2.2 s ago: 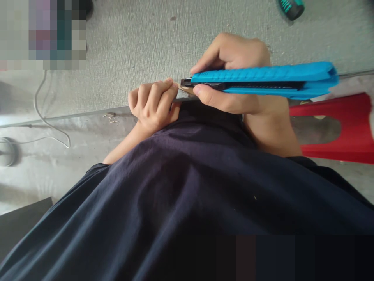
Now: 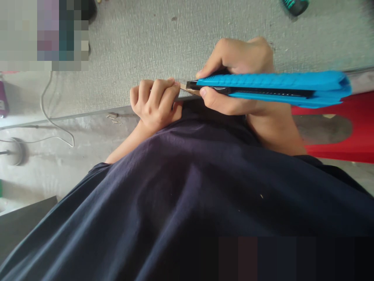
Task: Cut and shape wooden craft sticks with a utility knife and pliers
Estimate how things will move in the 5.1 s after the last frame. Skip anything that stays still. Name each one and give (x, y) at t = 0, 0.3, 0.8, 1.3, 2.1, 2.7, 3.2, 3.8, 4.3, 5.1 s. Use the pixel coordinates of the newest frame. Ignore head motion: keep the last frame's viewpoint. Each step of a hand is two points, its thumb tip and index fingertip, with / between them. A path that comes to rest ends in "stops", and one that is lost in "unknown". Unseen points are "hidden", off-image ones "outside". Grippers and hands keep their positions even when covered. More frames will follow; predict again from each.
blue utility knife: (269, 89) (269, 89) (269, 86) (273, 85) (279, 80) (281, 62) (290, 55) (289, 56) (284, 65) (299, 47)
left hand: (175, 96)/(175, 88) (174, 96)/(173, 89) (174, 96)/(173, 89) (177, 95)/(172, 89) (184, 99)/(175, 77) (183, 108)/(179, 95) (180, 106)/(178, 96) (183, 105)/(179, 97) (185, 103)/(180, 97) (182, 102)/(176, 97)
right hand: (201, 94)/(201, 85) (200, 94)/(201, 84) (200, 94)/(201, 84) (203, 94)/(203, 86) (205, 95)/(202, 86) (201, 80)/(198, 70) (204, 77)/(199, 69) (205, 79)/(200, 71) (207, 80)/(200, 75) (210, 77)/(207, 69)

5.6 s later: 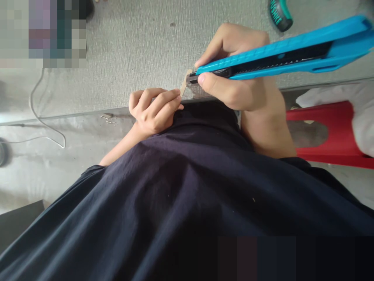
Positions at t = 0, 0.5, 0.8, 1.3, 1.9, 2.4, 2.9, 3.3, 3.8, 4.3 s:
blue utility knife: (282, 58) (281, 55) (279, 59) (275, 62) (265, 77) (277, 66) (271, 70) (267, 77) (266, 80) (262, 84)
left hand: (178, 105)/(175, 100) (176, 105)/(173, 99) (176, 105)/(174, 100) (176, 105)/(174, 99) (177, 104)/(174, 99) (178, 103)/(175, 99) (179, 102)/(174, 98) (181, 113)/(176, 96) stops
right hand: (205, 81)/(200, 75) (200, 79)/(196, 77) (192, 72)/(200, 74) (193, 82)/(193, 82) (192, 89)/(191, 86) (195, 85)/(195, 82) (195, 87)/(193, 84) (194, 91)/(193, 87) (197, 90)/(194, 86) (197, 92)/(197, 86)

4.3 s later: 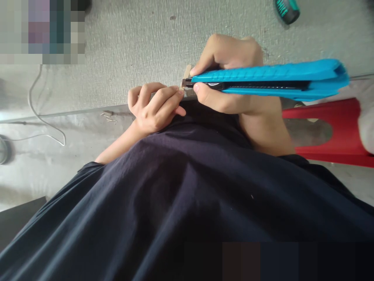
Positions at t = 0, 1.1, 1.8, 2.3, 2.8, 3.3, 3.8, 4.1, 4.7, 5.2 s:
blue utility knife: (266, 81) (273, 73) (275, 73) (274, 72) (269, 81) (284, 62) (279, 67) (268, 81) (279, 65) (270, 78)
right hand: (198, 90)/(198, 83) (201, 86)/(195, 79) (201, 87)/(197, 81) (202, 86)/(196, 80) (199, 89)/(195, 85) (198, 83)/(200, 78) (200, 87)/(196, 81) (197, 88)/(197, 85) (193, 79)/(196, 81) (193, 82)/(196, 84)

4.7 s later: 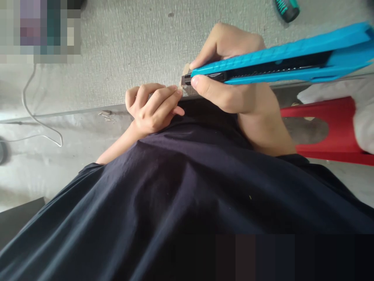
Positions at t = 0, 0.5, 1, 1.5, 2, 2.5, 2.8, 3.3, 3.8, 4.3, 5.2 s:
blue utility knife: (279, 63) (269, 76) (314, 30) (282, 44) (257, 58) (251, 62) (266, 55) (261, 58) (267, 53) (267, 48) (266, 51)
left hand: (182, 112)/(172, 93) (180, 112)/(171, 92) (181, 109)/(172, 94) (168, 99)/(175, 90) (158, 93)/(168, 88) (176, 106)/(161, 90) (179, 104)/(166, 92) (177, 104)/(164, 89) (179, 100)/(172, 86) (176, 101)/(171, 86) (174, 103)/(161, 87)
right hand: (192, 78)/(194, 80) (191, 81)/(194, 83) (207, 36)/(212, 48) (215, 29)/(211, 35) (191, 59)/(195, 49) (184, 79)/(187, 65) (194, 62)/(194, 60) (218, 58)/(189, 74) (248, 49)/(188, 79) (200, 49)/(200, 73) (198, 52)/(193, 78)

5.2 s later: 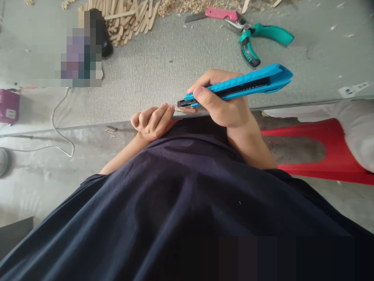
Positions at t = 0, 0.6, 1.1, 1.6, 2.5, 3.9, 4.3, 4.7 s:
blue utility knife: (236, 87) (234, 89) (233, 76) (234, 72) (237, 82) (243, 96) (248, 100) (245, 100)
left hand: (175, 121)/(164, 108) (175, 121)/(165, 108) (173, 120)/(164, 107) (175, 120)/(163, 108) (176, 123)/(169, 107) (174, 115)/(169, 104) (168, 112)/(164, 105) (172, 115)/(166, 105)
right hand: (190, 88)/(189, 102) (185, 96)/(189, 103) (181, 90)/(186, 96) (245, 41)/(193, 99) (233, 9)/(229, 88) (206, 80)/(222, 106) (216, 84)/(224, 107) (221, 83)/(228, 104)

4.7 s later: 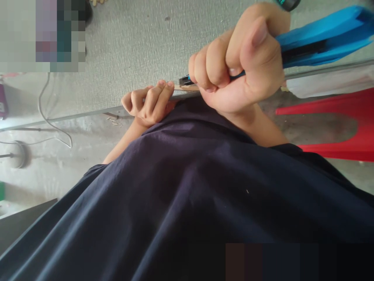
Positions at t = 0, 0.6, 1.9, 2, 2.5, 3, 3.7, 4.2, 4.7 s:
blue utility knife: (278, 52) (283, 49) (267, 51) (264, 52) (260, 51) (261, 48) (279, 52) (293, 38) (275, 59)
wooden craft stick: (183, 88) (184, 87) (185, 87) (185, 88) (184, 87) (184, 88) (182, 87) (183, 86) (179, 82)
left hand: (172, 96)/(165, 85) (172, 96)/(164, 85) (171, 106)/(162, 84) (172, 105)/(163, 84) (173, 105)/(164, 84) (173, 100)/(166, 83) (171, 99)/(162, 86) (171, 100)/(160, 86) (174, 97)/(168, 83)

